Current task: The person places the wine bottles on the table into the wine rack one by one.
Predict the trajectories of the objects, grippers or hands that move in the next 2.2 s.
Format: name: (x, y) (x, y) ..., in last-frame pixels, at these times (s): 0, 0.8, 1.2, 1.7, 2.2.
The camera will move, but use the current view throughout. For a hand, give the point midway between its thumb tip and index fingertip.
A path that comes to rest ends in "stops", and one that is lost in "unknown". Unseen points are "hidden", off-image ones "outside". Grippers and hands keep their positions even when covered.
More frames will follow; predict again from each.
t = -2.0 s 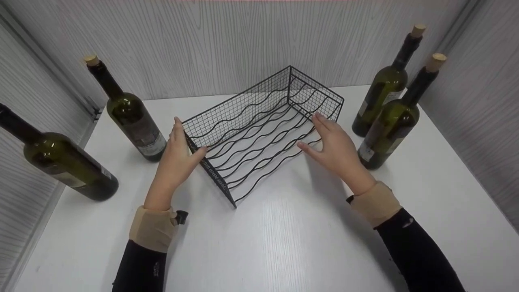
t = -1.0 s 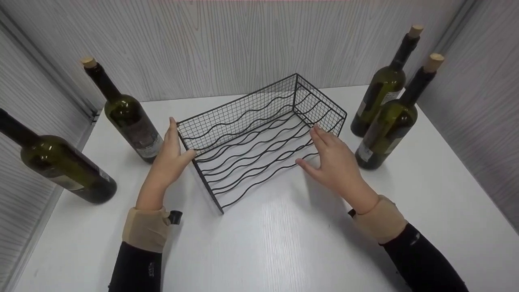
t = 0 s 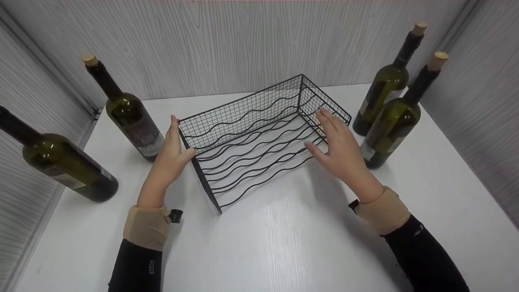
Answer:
right hand: (308, 122) (326, 94) (326, 98) stops

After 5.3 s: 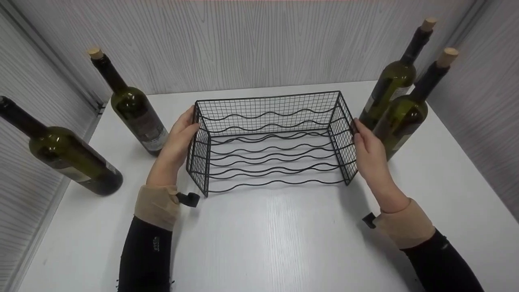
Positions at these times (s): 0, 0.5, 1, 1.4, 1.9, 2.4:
left hand: (194, 110) (193, 111) (191, 108) (199, 93) (251, 76) (290, 80)
right hand: (352, 121) (352, 122) (359, 124) (370, 120) (390, 115) (426, 109)

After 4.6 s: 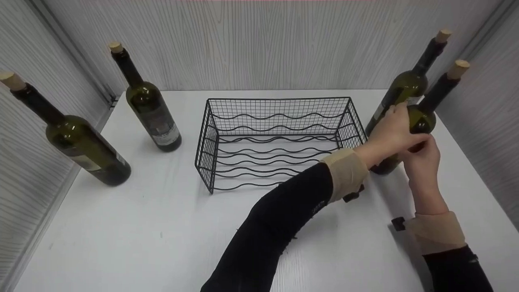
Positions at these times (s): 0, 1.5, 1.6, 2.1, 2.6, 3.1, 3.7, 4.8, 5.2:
green wine bottle with cork: (410, 130) (415, 121) (415, 120) (412, 117) (404, 115) (395, 118) (384, 126) (368, 133) (359, 139)
left hand: (413, 115) (414, 108) (414, 108) (410, 105) (397, 109) (385, 116) (369, 128) (314, 131) (326, 152)
right hand: (399, 134) (402, 123) (402, 122) (401, 115) (395, 115) (389, 115) (378, 119) (366, 128) (358, 130)

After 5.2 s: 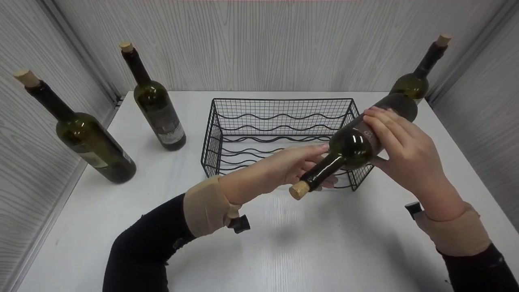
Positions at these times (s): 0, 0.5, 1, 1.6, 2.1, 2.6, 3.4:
green wine bottle with cork: (361, 140) (354, 143) (348, 145) (344, 145) (341, 143) (338, 144) (284, 132)
left hand: (328, 152) (334, 180) (324, 182) (319, 181) (318, 178) (313, 184) (266, 180)
right hand: (360, 131) (354, 131) (346, 134) (344, 135) (348, 131) (356, 125) (394, 103)

